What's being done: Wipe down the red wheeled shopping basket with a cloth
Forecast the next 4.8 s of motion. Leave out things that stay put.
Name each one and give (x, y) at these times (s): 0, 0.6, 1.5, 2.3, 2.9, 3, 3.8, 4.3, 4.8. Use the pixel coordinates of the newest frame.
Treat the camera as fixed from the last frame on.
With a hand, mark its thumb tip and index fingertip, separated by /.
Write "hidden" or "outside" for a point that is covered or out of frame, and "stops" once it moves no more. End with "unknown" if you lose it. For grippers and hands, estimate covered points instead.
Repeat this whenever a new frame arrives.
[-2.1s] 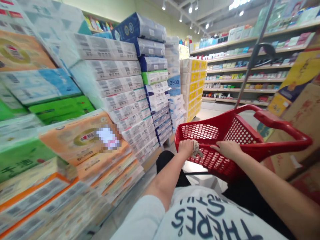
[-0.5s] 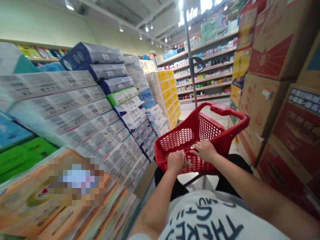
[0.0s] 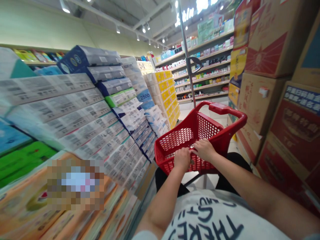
beige patterned cloth: (191, 161) (191, 162) (187, 163) (184, 164) (185, 163) (184, 163) (185, 164) (183, 163) (174, 167)
left hand: (189, 152)/(188, 151) (189, 152)/(186, 153) (185, 153)/(183, 155) (180, 154)/(178, 157) (182, 150)/(181, 154) (181, 151)/(180, 155) (182, 152)/(180, 155) (180, 151)/(179, 155) (169, 155)/(169, 159)

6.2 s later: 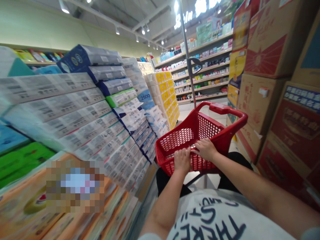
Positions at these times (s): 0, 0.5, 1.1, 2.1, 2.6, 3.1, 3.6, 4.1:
beige patterned cloth: (190, 161) (184, 164) (178, 163) (179, 163) (185, 160) (180, 162) (178, 164) (178, 164)
left hand: (189, 156)/(189, 148) (180, 157)/(181, 147) (177, 153)/(178, 150) (178, 152)/(177, 150) (184, 151)/(184, 147) (177, 150)/(178, 150) (177, 153)/(176, 150) (173, 156)/(173, 150)

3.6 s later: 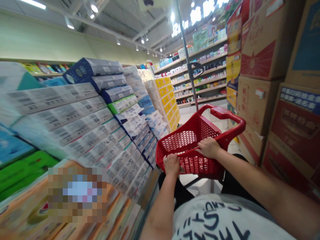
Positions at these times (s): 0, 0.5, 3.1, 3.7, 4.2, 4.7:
beige patterned cloth: (179, 168) (180, 169) (183, 168) (189, 166) (195, 162) hidden
left hand: (179, 157)/(178, 154) (175, 160)/(174, 154) (182, 160)/(179, 158) (186, 159)/(184, 158) (191, 156)/(188, 154) unknown

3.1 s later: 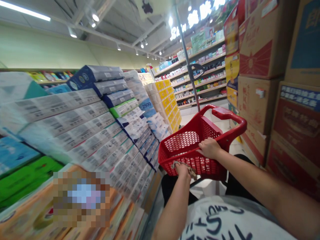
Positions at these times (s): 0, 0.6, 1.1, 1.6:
beige patterned cloth: (186, 170) (191, 168) (198, 163) hidden
left hand: (184, 162)/(181, 160) (188, 161)/(186, 160) (194, 157)/(190, 156) unknown

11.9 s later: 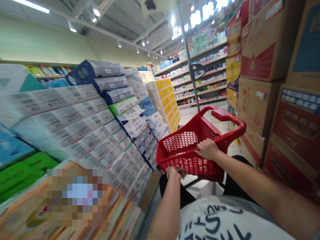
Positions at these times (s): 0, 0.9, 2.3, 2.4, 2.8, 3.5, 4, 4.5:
beige patterned cloth: (178, 172) hidden hidden hidden (186, 171) (186, 170) (189, 171) (191, 170)

